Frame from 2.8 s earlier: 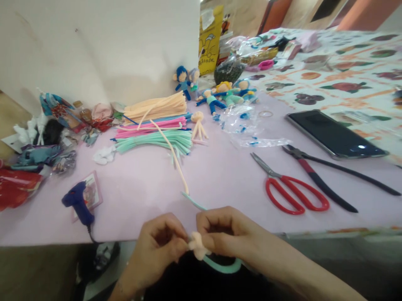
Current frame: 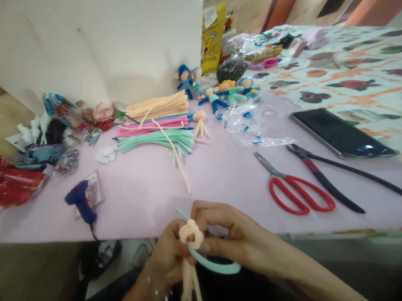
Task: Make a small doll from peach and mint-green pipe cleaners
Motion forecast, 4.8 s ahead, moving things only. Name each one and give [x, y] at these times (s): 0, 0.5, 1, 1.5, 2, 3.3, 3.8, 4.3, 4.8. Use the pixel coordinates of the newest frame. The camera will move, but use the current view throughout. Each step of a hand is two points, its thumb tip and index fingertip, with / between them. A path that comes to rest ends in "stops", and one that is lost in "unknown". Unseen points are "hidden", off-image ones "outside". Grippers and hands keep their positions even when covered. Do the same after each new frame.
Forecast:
peach pipe-cleaner doll body: [191, 241] [195, 233] [193, 235] [190, 218] [199, 258] [205, 278] [204, 268] [201, 259] [198, 257]
mint-green pipe cleaner: [227, 269] [197, 197] [191, 207] [216, 209] [194, 197] [228, 297] [228, 292] [220, 285] [227, 288]
left hand: [199, 249]/[185, 240] [199, 245]/[193, 240] [194, 238]/[198, 246] [188, 222]/[188, 223] [190, 258]/[200, 268] [195, 262]/[197, 254] [195, 251]/[204, 254] [188, 246]/[193, 249] [189, 241]/[192, 246]
right hand: [190, 242]/[202, 247] [195, 221]/[201, 232] [202, 220]/[195, 233] [203, 206]/[201, 217] [201, 236]/[198, 249] [205, 252]/[204, 267] [212, 244]/[213, 265] [216, 241]/[215, 264] [208, 243]/[209, 263]

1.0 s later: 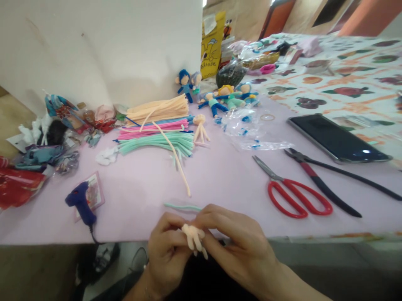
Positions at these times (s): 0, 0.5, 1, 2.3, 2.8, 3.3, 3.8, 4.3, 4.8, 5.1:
peach pipe-cleaner doll body: [193, 237] [190, 220] [199, 260] [205, 280] [204, 270] [201, 262] [198, 259] [187, 236] [192, 255] [190, 255]
mint-green pipe cleaner: [191, 209] [216, 212] [194, 199] [228, 299] [228, 295] [220, 287] [227, 290] [218, 257] [224, 267] [218, 282]
left hand: [194, 240]/[198, 248] [188, 225]/[189, 226] [190, 261]/[199, 271] [195, 265]/[197, 256] [195, 253]/[204, 257] [188, 248]/[193, 251] [189, 244]/[192, 248] [181, 225]/[182, 230] [185, 246]/[185, 248] [188, 243]/[183, 244]
right hand: [202, 223]/[195, 235] [203, 209]/[201, 220] [201, 239]/[198, 251] [205, 255]/[203, 270] [211, 247]/[213, 268] [215, 243]/[215, 267] [208, 246]/[209, 265] [204, 219]/[208, 231] [214, 259]/[196, 260] [195, 254]/[202, 263]

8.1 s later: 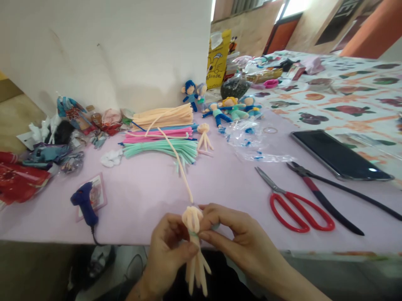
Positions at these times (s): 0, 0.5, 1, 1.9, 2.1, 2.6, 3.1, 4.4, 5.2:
peach pipe-cleaner doll body: [193, 234] [192, 236] [193, 243] [186, 236] [183, 235] [191, 239] [192, 239] [194, 231] [192, 237]
mint-green pipe cleaner: [214, 227] [195, 237] [194, 195] [194, 198] [194, 200] [193, 212] [193, 202] [187, 193] [184, 195]
left hand: [197, 243]/[189, 230] [197, 240]/[186, 234] [199, 242]/[189, 242] [190, 235]/[179, 230] [190, 235]/[178, 231] [197, 241]/[185, 238] [196, 235]/[184, 238] [182, 234]/[190, 237] [190, 231]/[186, 235]
right hand: [198, 227]/[202, 236] [200, 228]/[192, 234] [204, 233]/[196, 243] [201, 233]/[194, 241] [198, 235]/[191, 244] [199, 227]/[203, 241] [205, 230]/[200, 242] [206, 228]/[202, 242] [203, 234]/[204, 254]

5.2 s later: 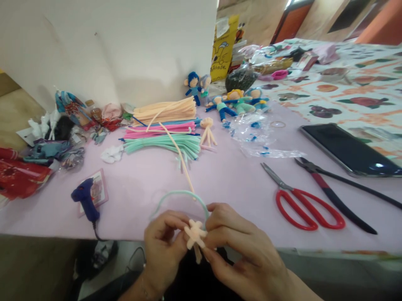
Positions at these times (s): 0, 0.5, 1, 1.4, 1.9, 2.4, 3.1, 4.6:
peach pipe-cleaner doll body: [195, 235] [201, 247] [207, 262] [207, 263] [201, 250] [198, 249] [198, 239] [193, 231]
mint-green pipe cleaner: [187, 192] [181, 200] [183, 210] [186, 205] [185, 203] [188, 199] [190, 196] [196, 198]
left hand: [192, 229]/[189, 233] [192, 243]/[195, 249] [204, 259]/[201, 266] [203, 258]/[197, 266] [197, 247]/[192, 254] [196, 243]/[187, 246] [194, 232]/[187, 236] [190, 214]/[183, 218]
right hand: [207, 233]/[207, 253] [221, 239]/[215, 248] [215, 234]/[204, 246] [221, 242]/[216, 259] [214, 234]/[212, 250] [215, 231]/[215, 254] [212, 232]/[214, 260] [207, 225]/[197, 228]

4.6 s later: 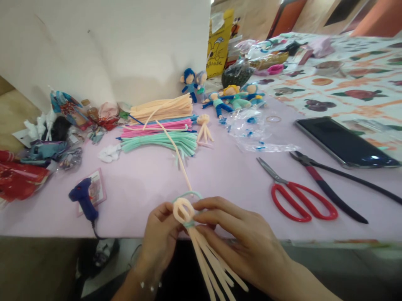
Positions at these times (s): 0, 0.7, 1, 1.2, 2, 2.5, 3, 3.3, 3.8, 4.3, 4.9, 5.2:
peach pipe-cleaner doll body: [190, 226] [193, 219] [195, 213] [196, 212] [194, 217] [193, 216] [193, 215] [181, 216] [186, 221] [190, 222] [191, 218] [193, 218]
mint-green pipe cleaner: [192, 193] [199, 185] [199, 190] [195, 188] [196, 189] [193, 190] [190, 191] [200, 200] [180, 186] [181, 185] [179, 183] [176, 182]
left hand: [187, 209]/[180, 213] [193, 220]/[185, 225] [190, 216]/[185, 229] [192, 216]/[187, 225] [198, 222]/[190, 212] [194, 214]/[193, 214] [192, 211]/[189, 213] [182, 209]/[181, 212] [187, 217]/[184, 221] [190, 218]/[189, 221] [193, 218]/[191, 219] [195, 221]/[195, 225]
right hand: [203, 219]/[193, 223] [208, 217]/[197, 223] [207, 223]/[193, 226] [204, 222]/[193, 229] [206, 216]/[196, 222] [205, 214]/[199, 224] [205, 212]/[201, 224] [200, 218]/[196, 229] [208, 213]/[200, 219] [195, 216]/[204, 236] [205, 219]/[193, 223] [201, 217]/[193, 224]

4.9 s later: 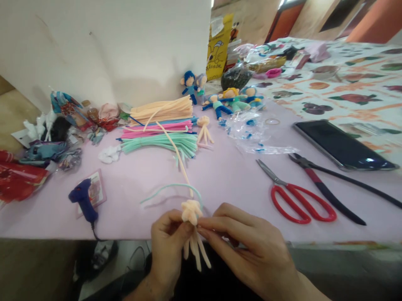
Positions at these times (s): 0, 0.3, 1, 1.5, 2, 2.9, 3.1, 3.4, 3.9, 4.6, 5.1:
peach pipe-cleaner doll body: [192, 220] [194, 220] [192, 223] [202, 234] [200, 234] [208, 252] [210, 256] [211, 258] [209, 259] [205, 252] [209, 249]
mint-green pipe cleaner: [180, 185] [177, 183] [180, 183] [184, 186] [189, 189] [191, 198] [188, 199] [191, 193] [188, 194] [185, 196] [184, 198]
left hand: [193, 219]/[191, 221] [196, 222]/[196, 226] [192, 221]/[192, 222] [202, 235]/[198, 236] [202, 235]/[198, 235] [212, 256]/[204, 255] [209, 256]/[203, 255] [206, 254]/[200, 252] [203, 255]/[194, 250] [206, 255]/[196, 251] [202, 252]/[197, 246]
right hand: [206, 220]/[194, 225] [202, 219]/[194, 225] [214, 211]/[209, 219] [204, 223]/[212, 240] [206, 224]/[208, 239] [202, 237]/[210, 250] [202, 242]/[206, 249] [204, 244]/[214, 254] [206, 244]/[205, 261] [208, 240]/[202, 258] [198, 242]/[210, 246]

